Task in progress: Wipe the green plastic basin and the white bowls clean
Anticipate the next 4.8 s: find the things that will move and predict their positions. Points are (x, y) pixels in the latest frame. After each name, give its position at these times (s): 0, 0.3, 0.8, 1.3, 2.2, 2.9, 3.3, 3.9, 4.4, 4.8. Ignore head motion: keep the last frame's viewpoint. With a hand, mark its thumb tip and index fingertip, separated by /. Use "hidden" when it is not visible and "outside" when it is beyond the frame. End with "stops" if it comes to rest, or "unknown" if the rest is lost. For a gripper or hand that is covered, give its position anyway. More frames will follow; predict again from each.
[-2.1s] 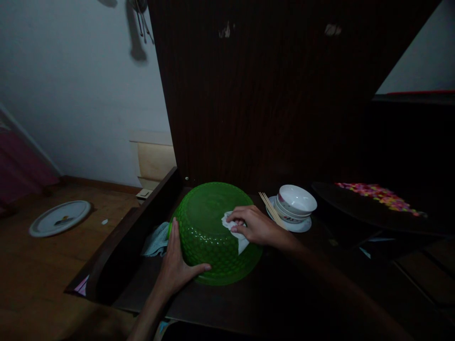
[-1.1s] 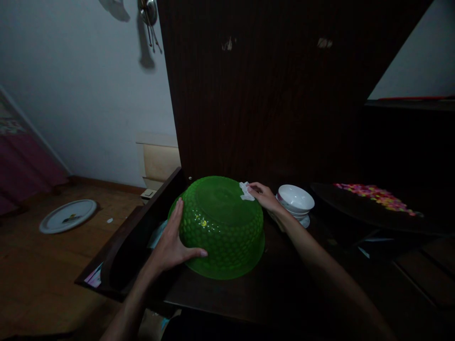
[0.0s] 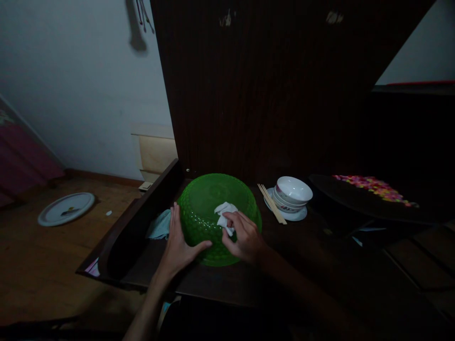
white wiping tissue: (225, 215) (224, 217) (220, 223) (228, 229) (234, 232) (188, 242) (225, 252) (181, 230) (193, 252) (210, 258)
left hand: (208, 241)/(178, 206) (217, 250)/(182, 208) (217, 250)/(182, 208) (215, 249)/(184, 207) (203, 240)/(184, 206) (166, 228)/(183, 207) (169, 228)/(184, 207) (157, 227)/(184, 210) (158, 226)/(184, 208) (162, 225)/(184, 208)
right hand: (227, 227)/(219, 222) (222, 232)/(218, 228) (218, 232)/(214, 225) (237, 234)/(226, 235) (237, 237)/(230, 237) (187, 257)/(190, 259) (225, 263)/(229, 268) (172, 251)/(175, 250) (196, 270)/(195, 272) (215, 271)/(215, 271)

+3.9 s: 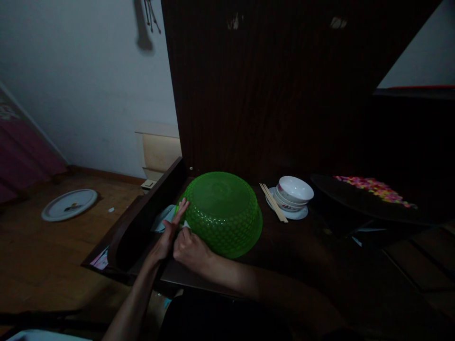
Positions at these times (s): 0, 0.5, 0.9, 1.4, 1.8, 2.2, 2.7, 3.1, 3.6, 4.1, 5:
white wiping tissue: (186, 225) (197, 247) (213, 253) (252, 237) (260, 215) (261, 211) (228, 218) (230, 215) (255, 195) (263, 204) (224, 221)
left hand: (164, 221)/(189, 205) (164, 220)/(188, 204) (168, 219)/(189, 204) (199, 239)/(186, 202) (190, 241)/(179, 213) unknown
right hand: (176, 245)/(180, 244) (200, 264)/(199, 265) (218, 265)/(218, 265) (262, 237)/(254, 243) (269, 218)/(259, 217) (266, 214)/(261, 213) (240, 232)/(225, 223) (237, 233)/(225, 225) (258, 200)/(250, 193) (266, 207)/(259, 198) (226, 245)/(212, 233)

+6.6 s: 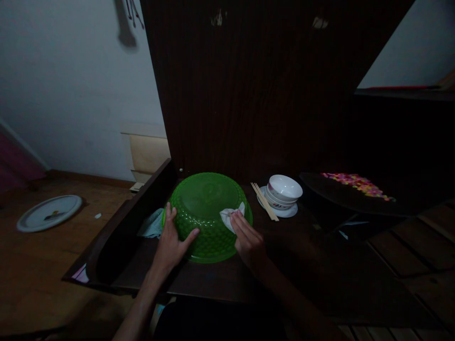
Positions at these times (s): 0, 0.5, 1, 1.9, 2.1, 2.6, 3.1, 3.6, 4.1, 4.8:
white wiping tissue: (232, 217) (247, 204) (227, 224) (226, 248) (246, 225) (226, 217) (196, 248) (215, 212) (207, 230) (240, 211)
left hand: (194, 230)/(175, 207) (195, 230)/(175, 207) (195, 230)/(176, 207) (196, 229)/(174, 205) (196, 229)/(174, 205) (185, 228)/(174, 206) (184, 228)/(174, 206) (197, 235)/(173, 206) (201, 243)/(173, 207) (201, 244)/(168, 206)
right hand: (244, 231)/(227, 219) (249, 218)/(241, 202) (240, 237)/(225, 224) (229, 266)/(220, 250) (246, 236)/(237, 224) (230, 236)/(216, 223) (205, 261)/(192, 252) (223, 227)/(207, 217) (215, 248)/(203, 243) (245, 226)/(236, 210)

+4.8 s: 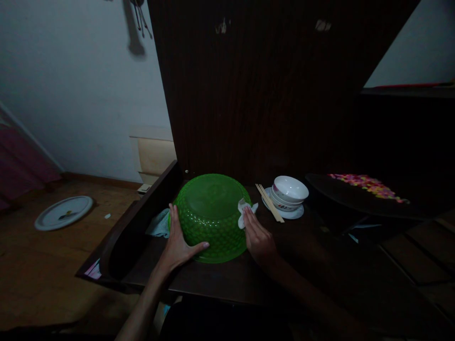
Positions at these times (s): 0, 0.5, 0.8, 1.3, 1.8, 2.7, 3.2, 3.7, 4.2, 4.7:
white wiping tissue: (245, 211) (238, 184) (232, 177) (238, 180) (245, 209) (226, 177) (199, 179) (218, 175) (243, 183) (257, 214)
right hand: (250, 227)/(241, 210) (238, 188)/(234, 181) (231, 178)/(225, 177) (237, 181)/(231, 179) (243, 220)/(240, 203) (222, 177)/(218, 176) (196, 180)/(193, 182) (217, 174)/(222, 182) (242, 181)/(235, 186) (257, 210)/(248, 206)

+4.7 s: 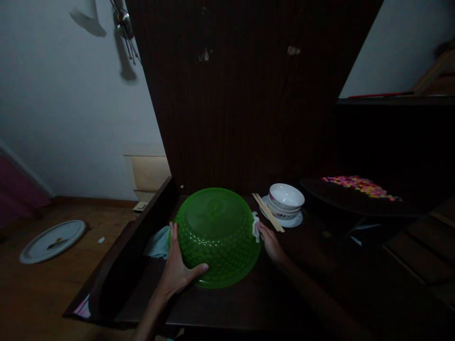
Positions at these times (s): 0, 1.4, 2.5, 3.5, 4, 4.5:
white wiping tissue: (256, 226) (250, 236) (240, 199) (246, 209) hidden hidden
left hand: (204, 260)/(172, 225) (170, 222)/(179, 210) (188, 245)/(169, 223) unknown
right hand: (256, 222)/(246, 218) (249, 236)/(251, 223) (241, 194)/(229, 196) (248, 197)/(228, 204) unknown

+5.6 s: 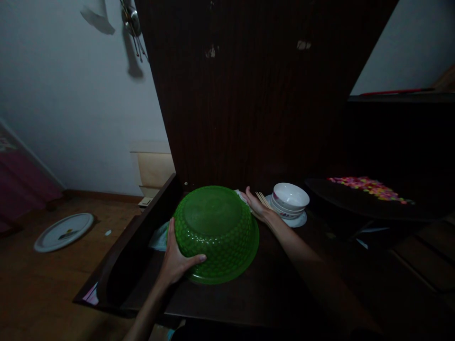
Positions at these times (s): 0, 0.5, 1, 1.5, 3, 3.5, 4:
white wiping tissue: (242, 196) (242, 248) (239, 247) (216, 236) hidden hidden (173, 233)
left hand: (202, 254)/(171, 219) (202, 252)/(172, 218) (179, 239)/(164, 222) (181, 246)/(168, 226) (197, 279)/(179, 256) stops
right hand: (245, 187)/(230, 191) (226, 257)/(244, 236) (228, 258)/(237, 232) (203, 280)/(193, 252) unknown

